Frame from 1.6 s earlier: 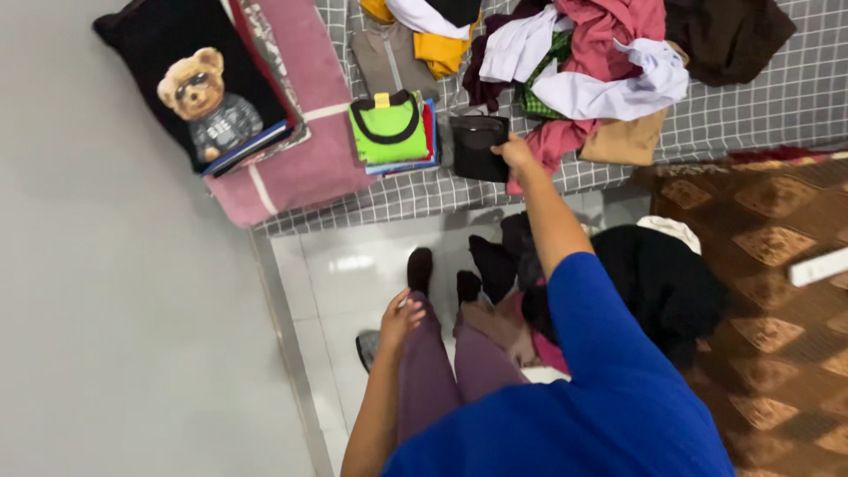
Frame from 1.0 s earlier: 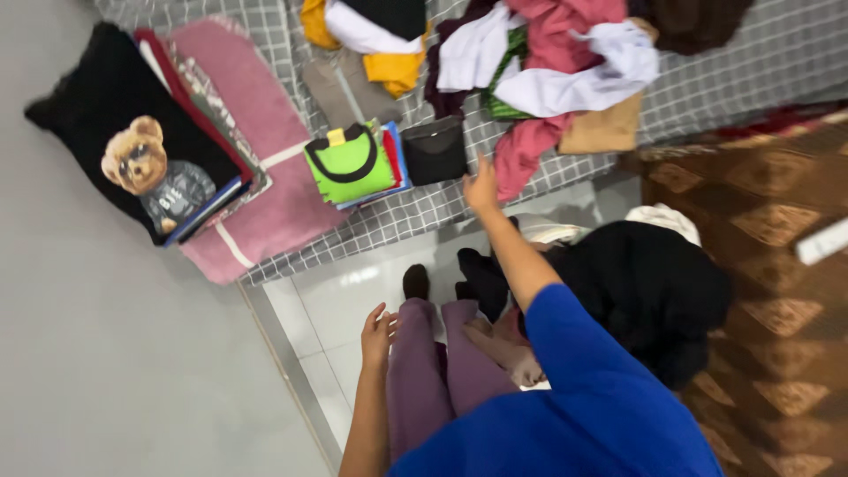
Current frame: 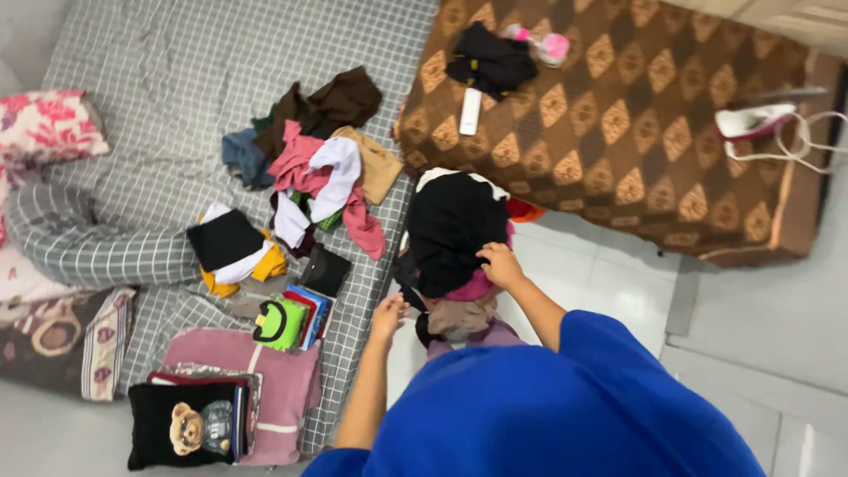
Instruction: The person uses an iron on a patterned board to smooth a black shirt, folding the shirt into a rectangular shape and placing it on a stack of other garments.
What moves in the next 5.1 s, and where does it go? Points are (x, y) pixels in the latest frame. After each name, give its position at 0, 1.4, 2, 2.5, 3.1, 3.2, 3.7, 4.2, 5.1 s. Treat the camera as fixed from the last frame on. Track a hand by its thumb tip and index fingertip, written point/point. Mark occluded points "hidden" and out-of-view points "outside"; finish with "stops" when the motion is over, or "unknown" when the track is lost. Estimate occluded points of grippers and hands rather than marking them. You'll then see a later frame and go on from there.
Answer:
black Batman shirt: (492, 61) (492, 61) (538, 64) (570, 53) (614, 66) (620, 73) (667, 87) (750, 48) (772, 26)
white and magenta iron: (753, 121) (753, 121) (753, 121) (753, 121) (753, 121) (753, 121) (840, 138) outside outside
left hand: (403, 292)/(406, 289) (592, 96)/(584, 93) (596, 83)/(587, 76) (584, 27)/(583, 22) (641, 42)/(650, 25) (648, 47)/(654, 32) (725, 57)/(729, 39) (824, 13)/outside outside
right hand: (481, 266)/(475, 253) (762, 158)/(760, 151) (760, 115)/(755, 110) (758, 111)/(753, 106) (829, 153)/(835, 152) (845, 147)/outside outside outside outside

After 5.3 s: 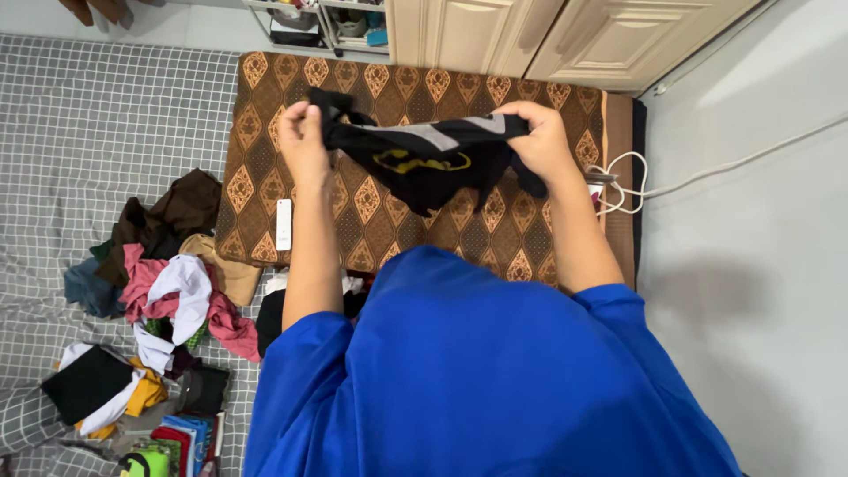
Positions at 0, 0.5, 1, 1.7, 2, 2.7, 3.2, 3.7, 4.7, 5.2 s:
black Batman shirt: (427, 159) (421, 144) (425, 198) (413, 216) (408, 207) (498, 245) (521, 256) (589, 224) (484, 193) (499, 180)
white and magenta iron: (596, 189) (596, 189) (596, 189) (596, 189) (596, 189) (681, 220) (656, 234) (626, 149) stops
left hand: (314, 111)/(310, 107) (306, 83)/(301, 66) (333, 198)/(335, 186) (362, 232)/(363, 227) (376, 229)/(372, 224) (491, 271)/(480, 267) (528, 268)/(501, 256) (553, 229)/(556, 178) (441, 151)/(467, 90) (435, 109)/(439, 86)
right hand: (503, 130)/(495, 114) (540, 98)/(531, 75) (502, 258)/(498, 246) (482, 272)/(480, 267) (555, 214)/(563, 212) (620, 229)/(634, 230) (615, 240)/(628, 236) (614, 247)/(638, 234) (596, 199)/(594, 183) (603, 164)/(607, 153)

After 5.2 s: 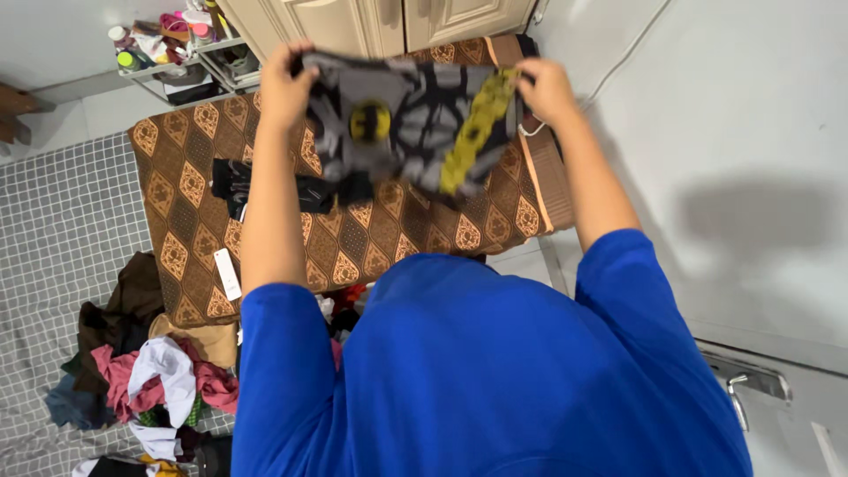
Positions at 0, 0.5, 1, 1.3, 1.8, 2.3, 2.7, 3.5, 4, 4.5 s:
black Batman shirt: (408, 126) (428, 64) (435, 116) (440, 133) (461, 145) (463, 130) (474, 125) (475, 124) (472, 123) (486, 118)
left hand: (317, 72)/(312, 46) (337, 131)/(347, 108) (403, 187)/(392, 164) (396, 181)/(400, 165) (423, 262)/(419, 260) (441, 193)/(430, 184) (444, 188)/(433, 177) (446, 172)/(433, 160) (442, 182)/(440, 171) (434, 191)/(420, 192)
right hand: (515, 77)/(516, 64) (534, 128)/(521, 120) (516, 163)/(521, 157) (511, 179)/(525, 173) (561, 176)/(563, 172) (515, 64)/(520, 63) (542, 54)/(539, 63) (438, 91)/(438, 88) (519, 66)/(527, 56) (579, 130)/(585, 140)

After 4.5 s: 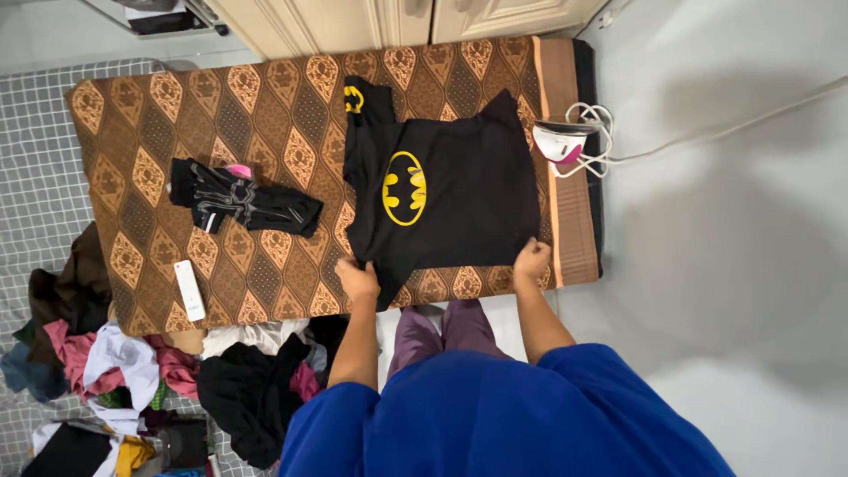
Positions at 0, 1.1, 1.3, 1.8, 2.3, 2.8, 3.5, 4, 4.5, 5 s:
black Batman shirt: (443, 192) (389, 218) (383, 139) (402, 186) (413, 218) (405, 231) (403, 218) (404, 212) (396, 209) (395, 210)
white and magenta iron: (562, 142) (562, 142) (562, 142) (562, 142) (562, 142) (515, 173) (524, 132) (530, 111) stops
left hand: (370, 261)/(354, 259) (249, 145)/(263, 141) (229, 117)/(248, 109) (325, 247)/(327, 250) (332, 293)/(329, 298) (330, 285)/(321, 283) (326, 181)/(316, 177) (318, 171)/(313, 176) (304, 169)/(300, 171) (301, 168)/(295, 168)
right hand: (535, 231)/(539, 239) (533, 150)/(532, 139) (552, 127)/(553, 120) (482, 234)/(483, 222) (495, 267)/(501, 260) (509, 187)/(520, 186) (518, 143)/(527, 138) (484, 153)/(493, 148) (470, 148)/(474, 139) (492, 216)/(494, 215)

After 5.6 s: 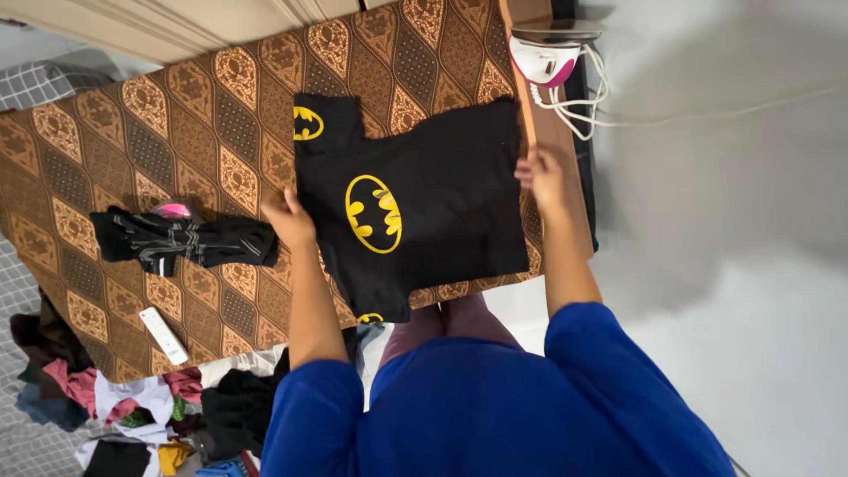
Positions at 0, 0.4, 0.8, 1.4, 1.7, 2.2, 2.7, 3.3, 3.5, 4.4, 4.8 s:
black Batman shirt: (413, 205) (410, 198) (409, 197) (409, 182) (416, 181) (427, 180) (466, 190) (474, 186) (476, 188) outside outside
black shorts with gray line pattern: (184, 240) (184, 240) (184, 240) (184, 240) (184, 240) (184, 240) (184, 240) (184, 240) (184, 240) (255, 244) (236, 322)
left hand: (291, 188)/(280, 193) (344, 269)/(327, 277) (338, 272)/(326, 276) (341, 257)/(341, 269) (353, 245)/(357, 247) (350, 251)/(354, 248) (379, 232)/(367, 231) (376, 167)/(370, 168) (384, 168)/(373, 161) (336, 241)/(322, 234) (280, 269)/(269, 276)
right hand: (532, 152)/(529, 151) (503, 241)/(512, 239) (512, 244)/(514, 244) (484, 236)/(495, 239) (484, 242)/(497, 244) (540, 239)/(548, 234) (571, 202)/(577, 193) (568, 111)/(571, 105) (562, 124)/(570, 110) (499, 261)/(522, 233) (475, 286)/(477, 275)

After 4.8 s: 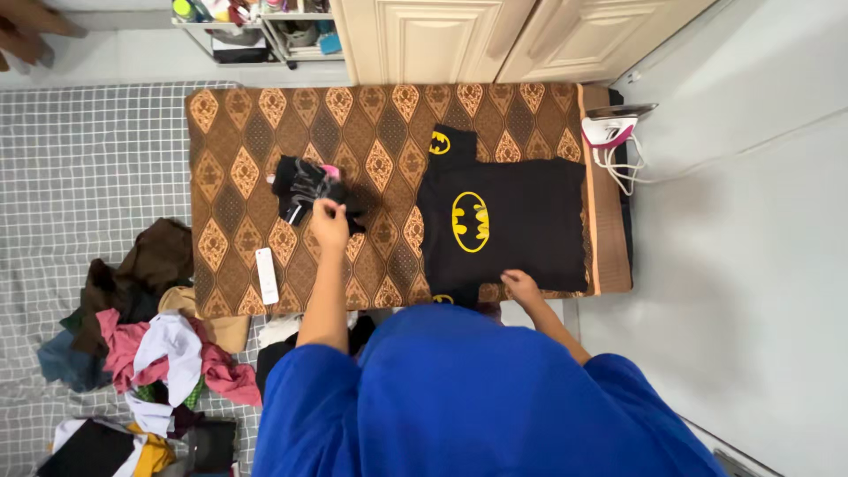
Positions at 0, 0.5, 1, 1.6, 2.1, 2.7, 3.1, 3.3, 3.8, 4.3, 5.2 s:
black shorts with gray line pattern: (315, 192) (420, 264) (437, 316) (512, 378) (522, 369) (524, 409) (525, 442) (526, 433) (520, 445) (524, 372) (479, 314)
left hand: (344, 203)/(336, 204) (414, 290)/(413, 273) (410, 243)/(408, 214) (488, 279)/(489, 229) (484, 262)/(481, 220) (433, 268)/(441, 262) (419, 310)/(386, 284) (430, 300)/(388, 279) (436, 301)/(406, 270) (429, 264)/(425, 253) (443, 236)/(437, 222)
right hand: (496, 272)/(500, 268) (432, 190)/(420, 191) (452, 263)/(448, 241) (499, 278)/(495, 257) (485, 304)/(494, 280) (594, 269)/(601, 256) (604, 283)/(608, 272) (595, 279)/(613, 273) (579, 287)/(570, 273) (598, 231)/(585, 214) (494, 238)/(509, 201)

